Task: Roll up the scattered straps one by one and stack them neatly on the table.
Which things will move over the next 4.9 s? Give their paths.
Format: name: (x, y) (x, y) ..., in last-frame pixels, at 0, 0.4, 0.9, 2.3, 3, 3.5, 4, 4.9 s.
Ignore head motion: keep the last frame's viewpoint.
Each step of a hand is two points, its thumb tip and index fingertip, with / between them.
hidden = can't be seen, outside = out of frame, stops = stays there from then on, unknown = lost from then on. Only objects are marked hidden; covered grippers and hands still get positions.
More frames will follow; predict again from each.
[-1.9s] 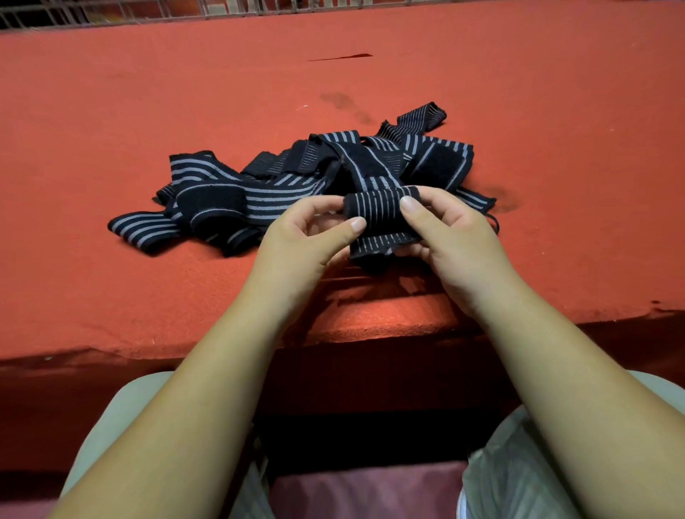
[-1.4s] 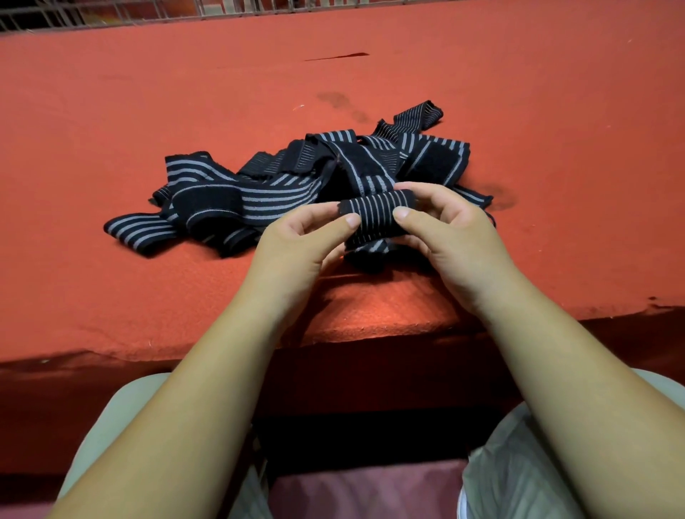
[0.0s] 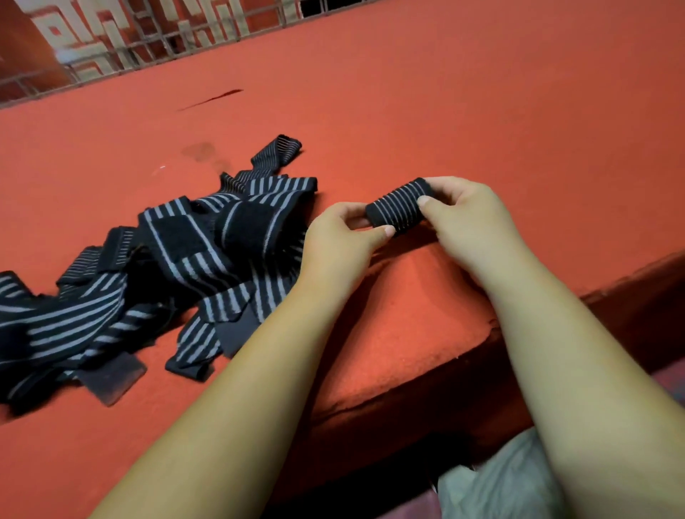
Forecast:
black pinstriped strap: (399, 207) (412, 205) (417, 209) stops
left hand: (391, 235)/(375, 213) (406, 226)/(391, 208) (396, 239)/(376, 212) (142, 284)/(128, 252) (116, 285)/(120, 289) (47, 294)/(42, 308) (84, 315)/(93, 313) (130, 263)/(140, 249)
right hand: (427, 199)/(410, 185) (437, 199)/(426, 188) (449, 208)/(450, 190) (169, 271)/(151, 247) (139, 272)/(131, 258) (162, 254)/(150, 255) (154, 266)/(143, 269) (209, 242)/(210, 231)

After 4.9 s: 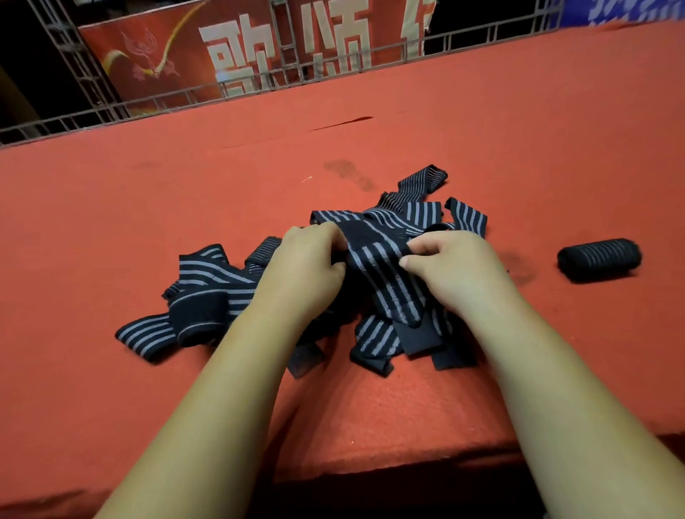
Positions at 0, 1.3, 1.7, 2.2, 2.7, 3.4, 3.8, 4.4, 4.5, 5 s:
black pinstriped strap: hidden (371, 245) (390, 242) (370, 215) (354, 219) (277, 306) (266, 341) (292, 379) (302, 376) (358, 359)
black strap with wide gray stripes: (369, 244) (334, 197) (309, 218) stops
left hand: (332, 261)/(342, 251) (308, 192)/(314, 193) (369, 250)/(367, 232) (337, 202)/(346, 206) (321, 250)/(330, 238) (282, 264)/(282, 282) (265, 324)/(269, 295) (282, 277)/(275, 268) (303, 283)/(294, 271) (320, 249)/(327, 248)
right hand: (401, 256)/(402, 246) (441, 229)/(420, 234) (437, 227)/(416, 229) (418, 226)/(416, 213) (387, 209)/(376, 211) (335, 250)/(343, 214) (330, 299)/(333, 300) (302, 289)/(325, 334) (310, 298)/(322, 324) (389, 269)/(407, 291)

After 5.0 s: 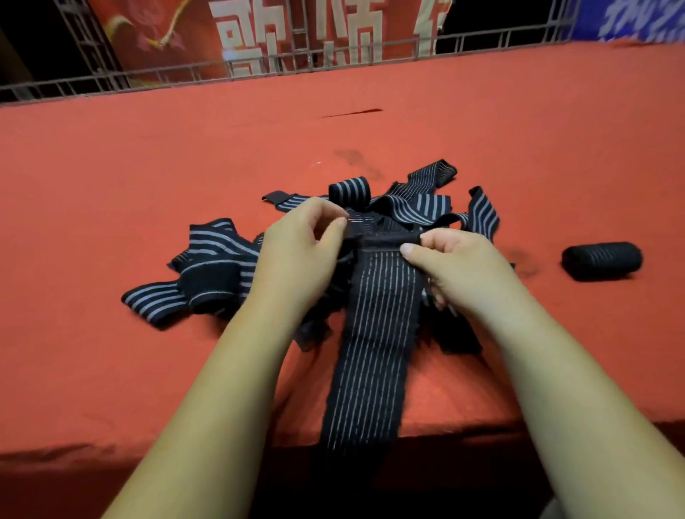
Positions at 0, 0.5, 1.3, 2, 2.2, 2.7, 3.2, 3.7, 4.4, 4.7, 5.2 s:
black pinstriped strap: (377, 326) (400, 334) (381, 320) (353, 264) (342, 250) (257, 172) hidden hidden outside outside (335, 436)
left hand: (340, 222)/(347, 222) (356, 229)/(359, 225) (310, 195)/(315, 198) (243, 41)/(250, 43) outside outside unknown
right hand: (406, 248)/(422, 270) (418, 267)/(425, 279) (383, 274)/(389, 278) (372, 249)/(371, 252) (369, 226)/(365, 233) outside unknown

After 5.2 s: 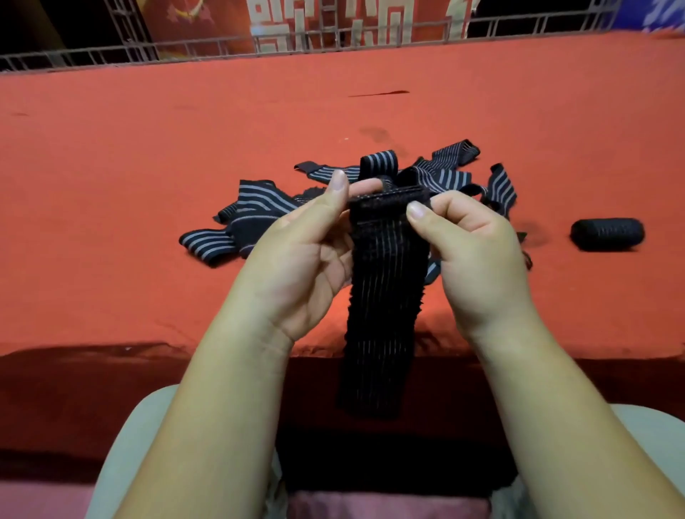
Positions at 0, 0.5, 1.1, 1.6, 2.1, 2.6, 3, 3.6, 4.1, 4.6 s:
black pinstriped strap: (385, 291) (380, 292) (384, 298) (401, 309) (427, 295) (422, 317) (419, 306) (418, 296) (415, 303) (417, 306)
left hand: (344, 180)/(378, 189) (360, 218)/(370, 201) (354, 226)/(360, 221) (370, 232)/(377, 232) (406, 311)/(410, 306) (394, 313)/(399, 313) (395, 300)/(396, 307) (401, 226)/(407, 221) (397, 238)/(400, 229) (400, 246)/(404, 232)
right hand: (412, 208)/(424, 240) (402, 218)/(404, 241) (414, 223)/(403, 216) (424, 230)/(416, 219) (456, 222)/(448, 215) (448, 229)/(441, 222) (449, 232)/(439, 226) (443, 231)/(433, 226) (429, 229)/(423, 220) (436, 242)/(431, 230)

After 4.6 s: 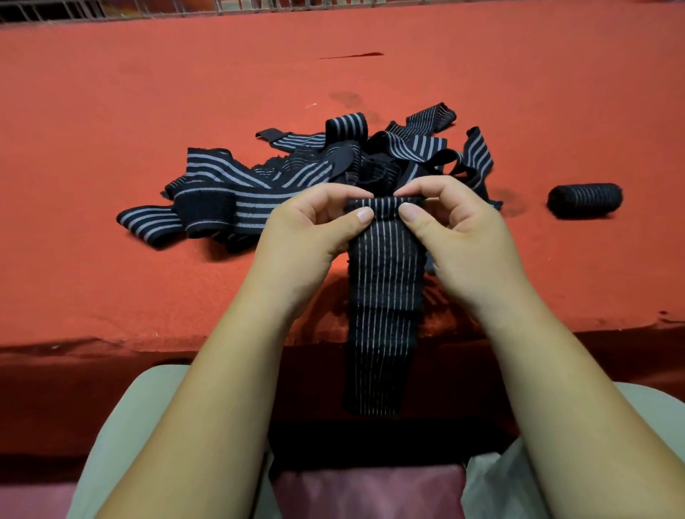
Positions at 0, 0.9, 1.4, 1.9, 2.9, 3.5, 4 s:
left hand: (364, 219)/(369, 202) (370, 225)/(374, 207) (364, 226)/(365, 207) (373, 222)/(369, 212) (365, 230)/(368, 213) (365, 220)/(365, 216) (363, 234)/(363, 217)
right hand: (405, 213)/(398, 199) (417, 209)/(408, 198) (409, 224)/(403, 200) (410, 228)/(403, 204) (410, 222)/(399, 217) (414, 212)/(399, 211) (406, 235)/(400, 207)

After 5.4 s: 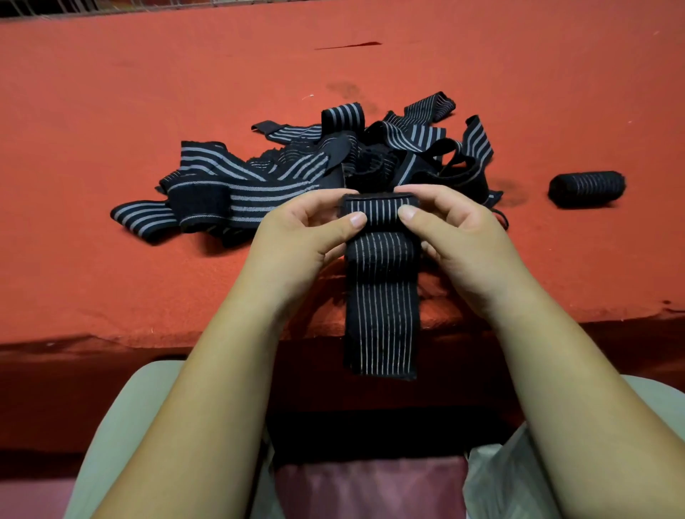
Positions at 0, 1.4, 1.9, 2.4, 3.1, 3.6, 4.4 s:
black pinstriped strap: (382, 268) (392, 259) (405, 247) (411, 248) (407, 251) (393, 257) (391, 253)
left hand: (359, 225)/(359, 202) (370, 241)/(380, 221) (386, 254)/(400, 235) (384, 281)/(406, 248) (390, 274)/(398, 250) (375, 213)/(372, 188) (372, 214)/(369, 198)
right hand: (406, 216)/(398, 195) (409, 217)/(407, 187) (427, 198)/(434, 169) (437, 193)/(445, 163) (428, 201)/(431, 169) (413, 215)/(411, 185) (408, 219)/(405, 182)

